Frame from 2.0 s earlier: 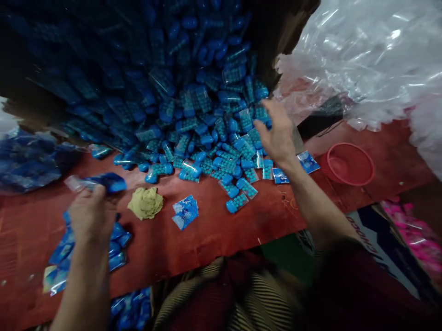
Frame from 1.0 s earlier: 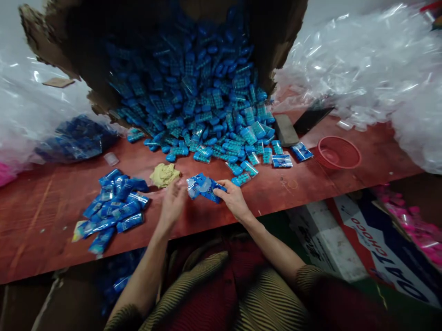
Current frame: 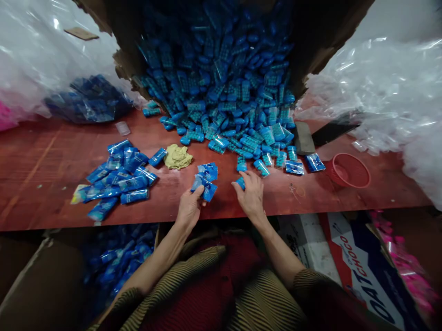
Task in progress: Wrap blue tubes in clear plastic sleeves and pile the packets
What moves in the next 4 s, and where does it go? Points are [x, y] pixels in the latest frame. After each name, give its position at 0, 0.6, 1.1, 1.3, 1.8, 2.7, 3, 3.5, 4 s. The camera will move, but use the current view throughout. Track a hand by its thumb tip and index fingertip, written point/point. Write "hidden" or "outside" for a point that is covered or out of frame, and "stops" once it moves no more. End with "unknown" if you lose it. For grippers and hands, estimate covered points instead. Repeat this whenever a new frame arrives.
blue tube of candies: [242, 183] [245, 181] [245, 181] [245, 181] [234, 177] [231, 179] [233, 180] [236, 181] [209, 194]
blue printed plastic sleeve: [207, 190] [210, 190] [212, 191] [209, 190] [207, 190] [206, 187] [207, 188] [204, 180] hidden
left hand: [207, 186]/[204, 191] [209, 186]/[207, 189] [211, 189]/[210, 191] [205, 188]/[204, 194] [200, 187]/[202, 197] [198, 188]/[201, 193] [199, 187]/[203, 193] [194, 182]/[202, 186] unknown
right hand: [232, 185]/[235, 174] [214, 183]/[214, 190] [216, 181]/[220, 194] [223, 181]/[221, 189] [235, 183]/[232, 178] [231, 183]/[232, 168] [236, 183]/[236, 171] [241, 183]/[239, 169] [217, 196]/[212, 188]

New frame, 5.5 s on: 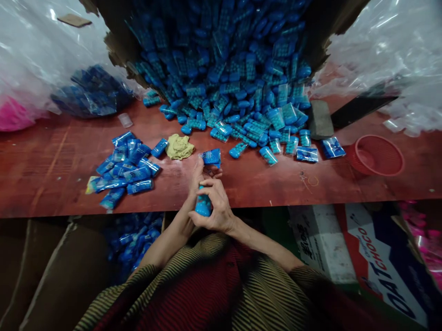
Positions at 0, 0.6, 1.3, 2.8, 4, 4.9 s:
blue tube of candies: [204, 202] [218, 187] [238, 170] [239, 175] [235, 175] [245, 168]
blue printed plastic sleeve: [211, 158] [211, 161] [207, 173] [216, 175] [213, 172] [217, 168]
left hand: [200, 158]/[210, 162] [200, 157]/[210, 169] [200, 172]/[206, 172] [210, 174]/[212, 180] [203, 170]/[210, 172] [213, 167]/[212, 168]
right hand: [191, 213]/[195, 195] [213, 185]/[212, 175] [247, 159]/[240, 161] [245, 170]/[246, 168] [238, 172]/[242, 171] [251, 164]/[253, 163]

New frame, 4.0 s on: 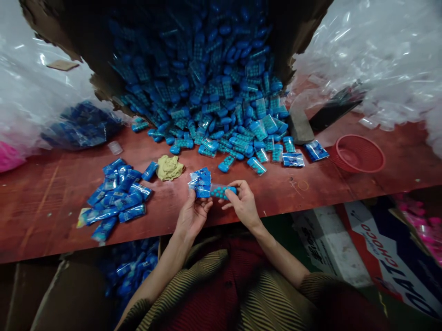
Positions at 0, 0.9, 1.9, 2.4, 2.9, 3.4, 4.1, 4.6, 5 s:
blue tube of candies: [224, 192] [233, 184] [229, 188] [223, 191] [225, 189] [233, 189] [233, 190] [228, 193] [219, 196]
blue printed plastic sleeve: [203, 190] [207, 187] [212, 189] [215, 191] [209, 187] [212, 189] [212, 191] [216, 191] [214, 194]
left hand: [194, 190]/[200, 191] [203, 186]/[202, 187] [207, 183]/[206, 187] [213, 189]/[208, 191] [204, 184]/[204, 190] [205, 184]/[206, 192] [206, 187]/[204, 194] [207, 187]/[205, 191] [211, 186]/[209, 187]
right hand: [226, 190]/[230, 187] [237, 180]/[241, 178] [234, 183]/[233, 181] [221, 188]/[222, 186] [230, 183]/[230, 183] [237, 183]/[236, 182] [235, 186]/[234, 184] [230, 189]/[228, 186] [221, 195]/[216, 187]

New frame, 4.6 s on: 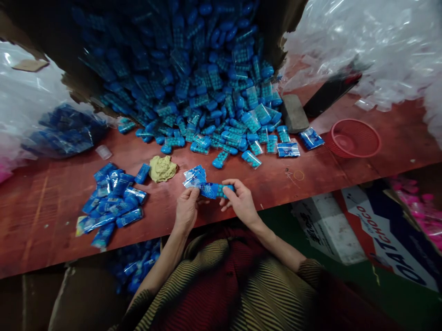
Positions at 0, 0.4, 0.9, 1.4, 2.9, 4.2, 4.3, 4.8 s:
blue tube of candies: [222, 191] [214, 194] [212, 194] [210, 195] [213, 193] hidden hidden hidden
left hand: [200, 187]/[200, 191] [204, 185]/[203, 186] [201, 183]/[204, 182] [204, 184]/[207, 184] [209, 185]/[218, 187] [101, 203]/[73, 197] [137, 195]/[119, 187] [157, 181]/[145, 170]
right hand: [223, 188]/[222, 184] [215, 194]/[210, 186] [216, 195]/[214, 188] [211, 201]/[213, 184] [213, 195]/[208, 183] [200, 184]/[194, 176] [187, 183]/[182, 169] [159, 177]/[150, 166]

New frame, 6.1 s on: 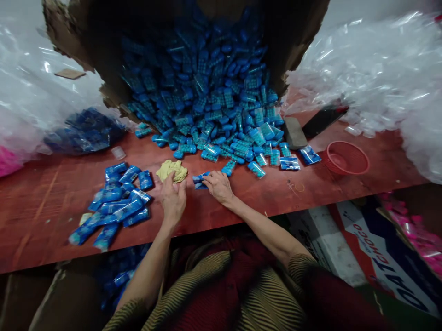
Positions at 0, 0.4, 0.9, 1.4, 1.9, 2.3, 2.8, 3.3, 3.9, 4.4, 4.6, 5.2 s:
blue tube of candies: [229, 167] [229, 167] [229, 167] [229, 167] [229, 167] [229, 167] [225, 170] [231, 174] [231, 174] [228, 166] [229, 176] [227, 183]
blue printed plastic sleeve: [201, 179] [205, 184] [210, 188] [211, 187] [211, 191] [212, 192] [209, 198] [210, 191] stops
left hand: [185, 180]/[176, 171] [203, 183]/[198, 187] [208, 186]/[206, 188] [210, 183]/[208, 188] [210, 187]/[207, 189] [208, 186]/[205, 191] [205, 187]/[205, 193] [203, 187]/[205, 192] [205, 187]/[206, 193] stops
right hand: [203, 182]/[202, 180] [207, 185]/[206, 176] [207, 186]/[208, 187] [211, 181]/[212, 188] [214, 184]/[213, 191] [212, 187]/[214, 183] [228, 171]/[224, 170] [218, 189]/[217, 174] [220, 180]/[217, 170] [223, 171]/[223, 161] [232, 173]/[229, 164] [229, 185]/[230, 172]

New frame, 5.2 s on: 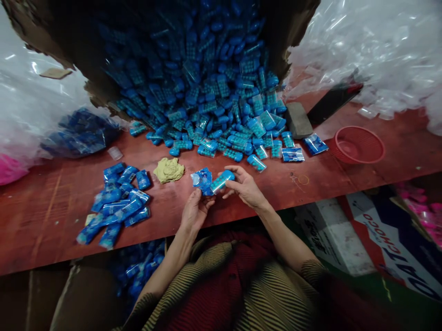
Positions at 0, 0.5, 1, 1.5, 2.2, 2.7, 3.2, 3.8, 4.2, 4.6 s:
blue tube of candies: [222, 181] [223, 182] [217, 189] [215, 194] [215, 195] [215, 195] [218, 198] stops
blue printed plastic sleeve: [206, 188] [205, 189] [207, 189] [208, 191] [211, 190] [211, 192] [215, 194] stops
left hand: [202, 187]/[204, 191] [197, 189]/[197, 192] [201, 185]/[201, 187] [204, 188]/[205, 182] [208, 185]/[209, 184] [209, 185]/[210, 185] [213, 190]/[217, 187] [216, 193]/[221, 187] [220, 191]/[223, 190] [220, 195]/[226, 194]
right hand: [224, 183]/[226, 169] [224, 186]/[227, 172] [217, 198]/[221, 183] [222, 196]/[221, 189] [218, 202]/[219, 196] [216, 202]/[219, 195] [218, 210]/[219, 176] stops

